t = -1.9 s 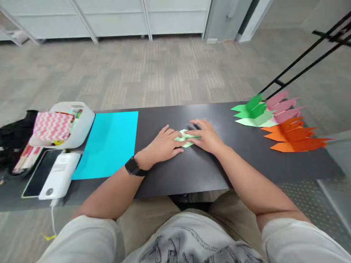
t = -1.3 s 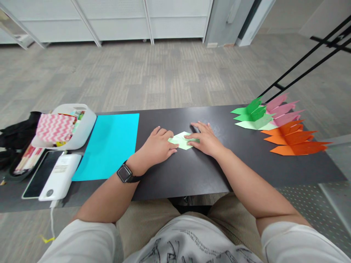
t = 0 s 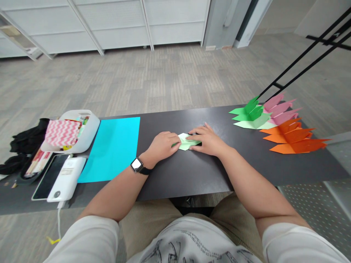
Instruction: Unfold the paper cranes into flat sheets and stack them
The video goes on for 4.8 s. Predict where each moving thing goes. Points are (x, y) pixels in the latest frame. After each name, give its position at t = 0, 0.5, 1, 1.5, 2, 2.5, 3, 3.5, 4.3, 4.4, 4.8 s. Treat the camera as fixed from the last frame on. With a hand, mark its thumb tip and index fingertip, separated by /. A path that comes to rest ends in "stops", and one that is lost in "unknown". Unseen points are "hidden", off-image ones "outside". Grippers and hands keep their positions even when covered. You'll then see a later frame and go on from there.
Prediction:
left hand: (180, 142)/(180, 144) (179, 139)/(180, 140) (178, 141)/(179, 133) (184, 153)/(185, 146) (181, 148)/(182, 149) (181, 146)/(181, 148) (182, 145)/(181, 146) (182, 147)/(180, 148) (178, 143)/(181, 145) (178, 145)/(182, 145) (177, 147)/(183, 148)
right hand: (191, 148)/(186, 140) (193, 141)/(188, 136) (193, 140)/(190, 140) (191, 144)/(187, 140) (189, 150)/(185, 146) (188, 146)/(187, 148) (187, 143)/(187, 144) stops

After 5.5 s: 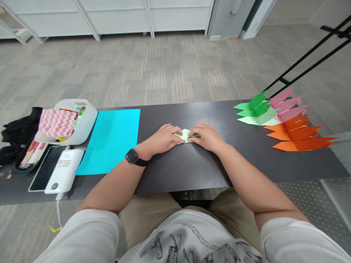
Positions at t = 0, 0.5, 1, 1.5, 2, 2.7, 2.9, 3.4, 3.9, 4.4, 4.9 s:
left hand: (179, 142)/(185, 145) (180, 142)/(185, 144) (179, 141)/(184, 143) (179, 141)/(185, 142) (178, 141)/(186, 143) (181, 145)/(186, 143) (183, 141)/(184, 138) (178, 136)/(182, 138) (185, 144)/(184, 139) (185, 144)/(186, 142) (184, 142)/(185, 143)
right hand: (189, 140)/(190, 138) (200, 134)/(197, 133) (191, 140)/(187, 130) (192, 140)/(189, 128) (193, 141)/(189, 129) (194, 140)/(189, 131) (194, 140)/(192, 137) (195, 139)/(187, 137) (189, 138)/(186, 139) (188, 142)/(186, 143) (189, 139)/(190, 141)

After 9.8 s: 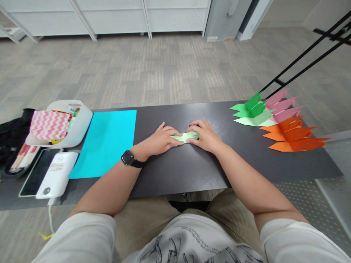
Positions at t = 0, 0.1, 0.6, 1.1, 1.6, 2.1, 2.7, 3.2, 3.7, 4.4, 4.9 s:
left hand: (176, 144)/(184, 145) (175, 144)/(184, 145) (173, 145)/(177, 145) (177, 139)/(183, 141) (175, 139)/(182, 140) (174, 139)/(181, 140) (172, 140)/(176, 138) (178, 140)/(183, 135) (184, 150)/(185, 141) (180, 144)/(184, 143) (180, 143)/(182, 144)

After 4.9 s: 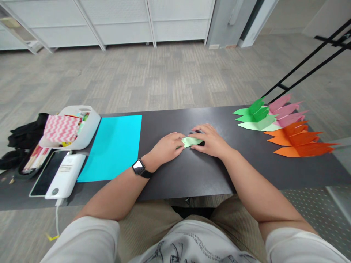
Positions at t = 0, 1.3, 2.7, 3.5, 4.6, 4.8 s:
light green folded paper crane: (189, 142) (186, 139) (182, 134) (182, 135) (182, 142) (182, 142)
left hand: (184, 147)/(185, 148) (183, 140)/(183, 141) (180, 138)/(180, 135) (184, 140)/(183, 139) (186, 143)/(187, 139) (186, 142)/(185, 140)
right hand: (193, 147)/(188, 139) (191, 140)/(188, 139) stops

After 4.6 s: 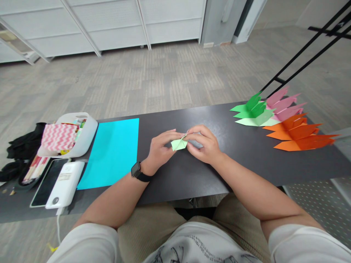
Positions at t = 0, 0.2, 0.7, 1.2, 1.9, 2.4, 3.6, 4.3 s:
left hand: (184, 144)/(184, 140) (183, 143)/(183, 140) (182, 141)/(180, 140) (183, 141)/(181, 140) (187, 145)/(178, 148) (187, 147)/(177, 150) (188, 146)/(180, 147) (187, 148)/(180, 147)
right hand: (188, 142)/(183, 142) (188, 142)/(185, 141) (186, 140)/(185, 141) (182, 141)/(189, 142) (182, 140)/(182, 139) (186, 137)/(185, 137) (191, 130)/(195, 134) (194, 126)/(194, 129)

